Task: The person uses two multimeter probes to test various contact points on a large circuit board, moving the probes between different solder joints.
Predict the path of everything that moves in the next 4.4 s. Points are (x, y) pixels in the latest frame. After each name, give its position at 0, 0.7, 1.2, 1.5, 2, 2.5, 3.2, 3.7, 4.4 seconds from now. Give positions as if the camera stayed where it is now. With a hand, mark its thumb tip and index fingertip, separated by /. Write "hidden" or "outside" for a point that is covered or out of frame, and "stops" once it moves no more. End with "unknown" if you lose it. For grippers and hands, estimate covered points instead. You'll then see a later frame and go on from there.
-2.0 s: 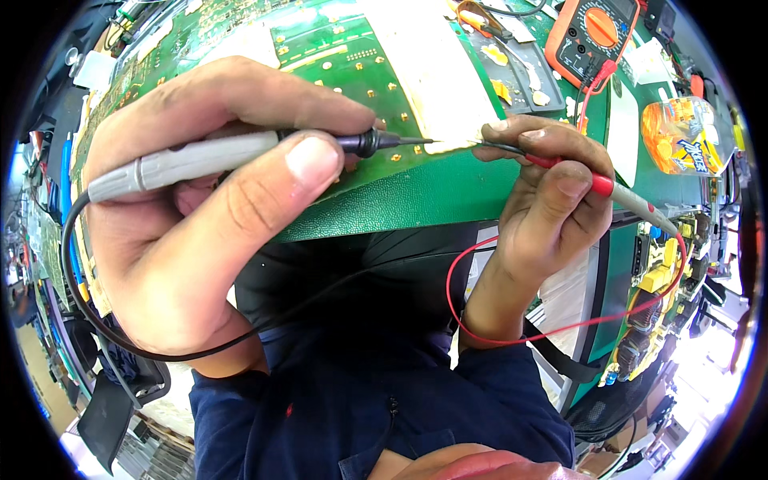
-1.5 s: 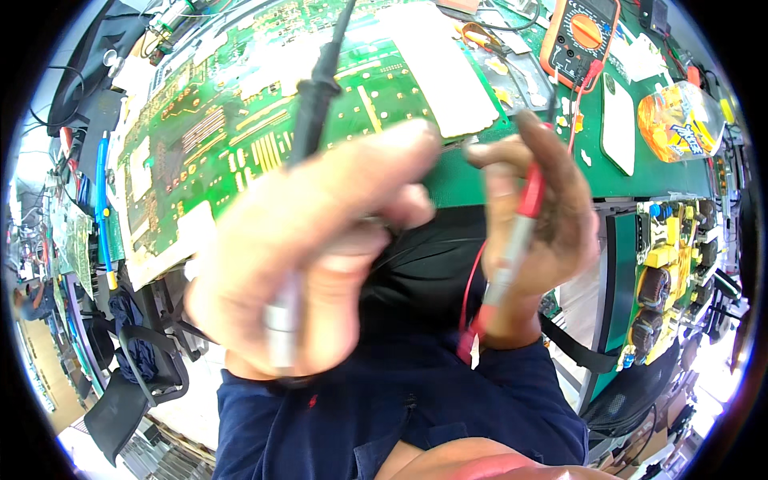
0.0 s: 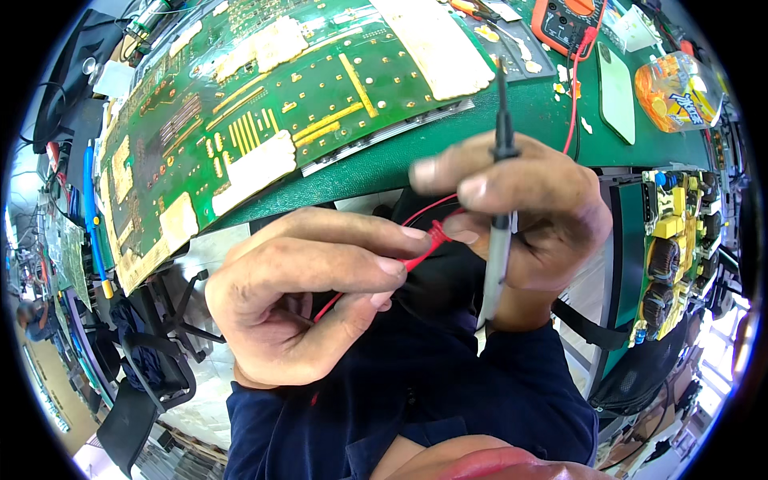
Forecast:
red and grey multimeter probe: (408, 262) (309, 229) (344, 155) (333, 164) (341, 170) (342, 155) (349, 114) (342, 98) (287, 155)
black and grey multimeter probe: (502, 222) (589, 144) (588, 107) (571, 100) (565, 99) (564, 98) (574, 103) (571, 99) (577, 116)
left hand: (381, 288)/(379, 268) (392, 192)/(388, 127) (429, 172)/(384, 110) (425, 175)/(389, 115) (427, 169)/(397, 114) (421, 159)/(395, 109) (391, 99)/(379, 91) (380, 93)/(388, 69) (342, 158)/(317, 102)
right hand: (447, 240)/(481, 190) (582, 176)/(577, 71) (624, 151)/(570, 76) (612, 134)/(545, 69) (609, 127)/(546, 70) (604, 123)/(542, 73) (546, 96)/(521, 85) (546, 94)/(522, 83) (596, 129)/(540, 65)

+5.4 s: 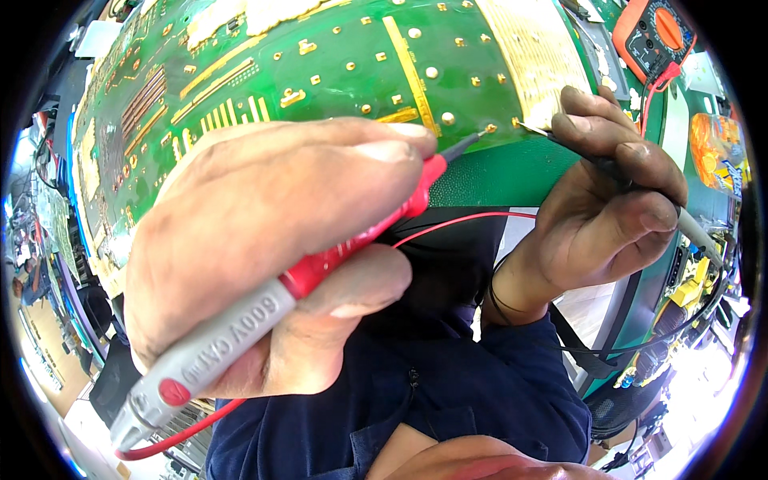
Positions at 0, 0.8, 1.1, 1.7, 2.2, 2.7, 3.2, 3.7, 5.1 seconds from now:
red and grey multimeter probe: (290, 286) (296, 260) (288, 260) (299, 249) (298, 252) (307, 251) (299, 246) (257, 212) (330, 86)
left hand: (405, 291)/(376, 144) (342, 241)/(313, 109) (335, 242)/(307, 107) (349, 236)/(311, 105) (340, 235)/(299, 106) (360, 235)/(313, 96) (351, 233)/(314, 106) (353, 189)/(346, 123) (399, 91)/(408, 59)
right hand: (665, 246)/(621, 123) (671, 237)/(620, 115) (670, 240)/(620, 121) (670, 228)/(624, 116) (670, 230)/(626, 116) (666, 240)/(621, 127) (671, 220)/(612, 102) (631, 180)/(588, 129) (627, 171)/(597, 129)

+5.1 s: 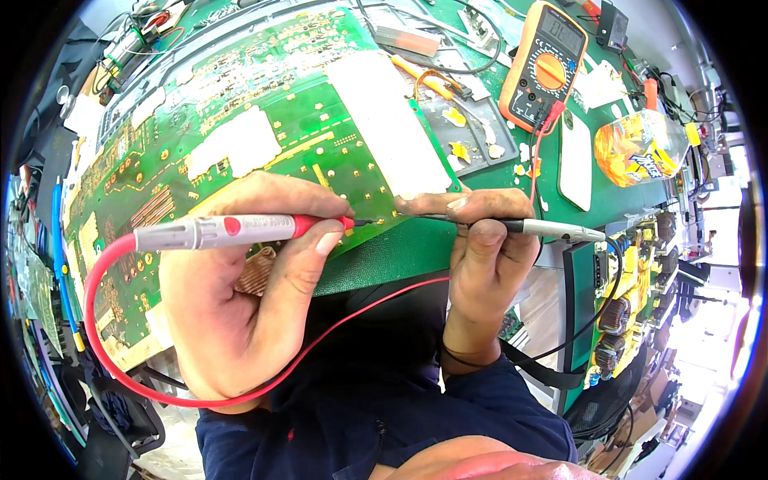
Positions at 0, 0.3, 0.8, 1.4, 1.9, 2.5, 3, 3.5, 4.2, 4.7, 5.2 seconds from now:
red and grey multimeter probe: (286, 227) (282, 231) (267, 227) (265, 247) (261, 245) (263, 243) (263, 243) (262, 242) (264, 236) (265, 226) (272, 238)
black and grey multimeter probe: (516, 226) (512, 227) (517, 218) (510, 210) (509, 211) (511, 209) (513, 208) (514, 209) (515, 211) (515, 214) (512, 217)
left hand: (319, 226)/(323, 205) (314, 230)/(323, 209) (322, 233)/(307, 199) (318, 250)/(302, 203) (309, 252)/(296, 201) (313, 249)/(298, 203) (313, 249)/(294, 203) (304, 248)/(292, 203) (306, 239)/(296, 201) (304, 229)/(297, 199) (319, 237)/(321, 215)
right hand: (485, 226)/(461, 204) (487, 228)/(460, 207) (514, 222)/(471, 182) (519, 214)/(474, 180) (522, 212)/(475, 179) (529, 213)/(481, 181) (531, 213)/(483, 181) unknown

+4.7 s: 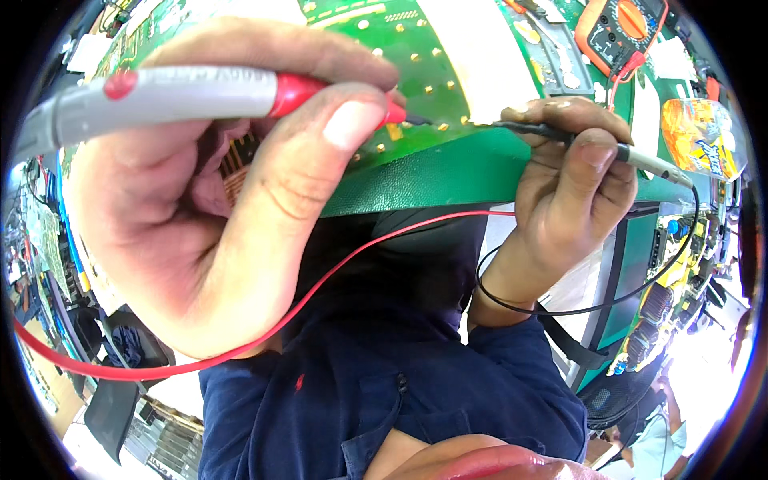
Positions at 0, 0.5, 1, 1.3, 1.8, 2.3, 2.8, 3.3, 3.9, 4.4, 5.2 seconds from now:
red and grey multimeter probe: (269, 94) (279, 115) (234, 131) (262, 149) (264, 146) (251, 148) (254, 141) (255, 143) (234, 181) (272, 171) (288, 178)
left hand: (332, 91)/(326, 64) (355, 117)/(363, 85) (289, 123)/(308, 73) (305, 142)/(307, 75) (323, 141)/(313, 73) (285, 142)/(299, 78) (271, 136)/(295, 73) (285, 140)/(287, 71) (351, 159)/(335, 115) (359, 159)/(365, 113) (367, 182)/(360, 103)
right hand: (604, 146)/(560, 101) (552, 138)/(546, 114) (604, 148)/(562, 99) (615, 161)/(570, 98) (612, 155)/(566, 94) (617, 151)/(566, 93) (624, 155)/(570, 92) (622, 155)/(571, 91) (557, 147)/(549, 117) (543, 139)/(541, 119) (597, 162)/(550, 87)

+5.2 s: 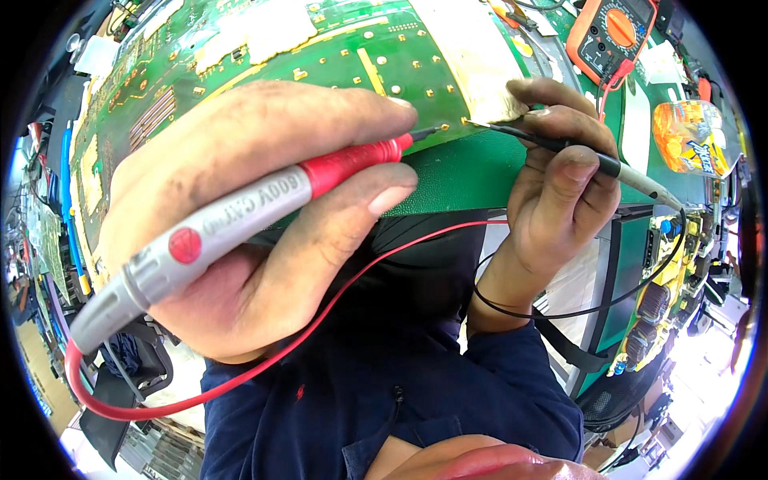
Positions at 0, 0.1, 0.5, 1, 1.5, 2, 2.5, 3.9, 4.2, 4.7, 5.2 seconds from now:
red and grey multimeter probe: (302, 181) (292, 178) (287, 157) (292, 136) (301, 150) (307, 160) (301, 166) (191, 256) (194, 253) (189, 257) (188, 257)
black and grey multimeter probe: (604, 163) (601, 159) (599, 133) (603, 158) (602, 172) (593, 173) (602, 159) (528, 192) (524, 186) (530, 190) (523, 196)
left hand: (374, 186)/(367, 116) (373, 176)/(358, 105) (404, 155)/(381, 77) (368, 116)/(345, 79) (377, 141)/(371, 95) (364, 150)/(380, 120) (352, 155)/(372, 118) (207, 237)/(209, 155) (208, 237)/(212, 150) (217, 230)/(218, 145) (223, 226)/(222, 149)
right hand: (582, 165)/(539, 99) (591, 165)/(536, 95) (595, 123)/(531, 95) (586, 149)/(534, 108) (571, 158)/(534, 121) (539, 146)/(514, 132) (568, 146)/(522, 122) (526, 235)/(467, 128) (529, 234)/(467, 127) (521, 246)/(468, 133) (521, 239)/(459, 135)

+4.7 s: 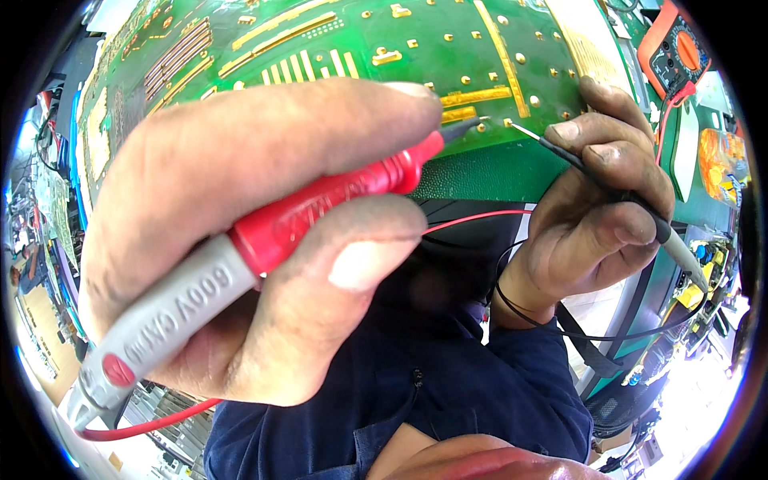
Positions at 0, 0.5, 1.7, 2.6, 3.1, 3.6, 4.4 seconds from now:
red and grey multimeter probe: (242, 252) (240, 253) (235, 206) (271, 207) (264, 183) (254, 205) (256, 211)
black and grey multimeter probe: (646, 214) (643, 219) (636, 216) (644, 219) (646, 232) (646, 236) (639, 230)
left hand: (303, 214)/(293, 80) (317, 209)/(302, 85) (289, 178)/(309, 85) (308, 178)/(325, 97) (319, 166)/(337, 95) (351, 179)/(380, 106) (374, 177)/(380, 114)
right hand: (629, 267)/(589, 133) (636, 264)/(581, 132) (624, 255)/(574, 133) (628, 235)/(578, 126) (623, 241)/(575, 132) (589, 245)/(560, 151) (571, 202)/(556, 148)

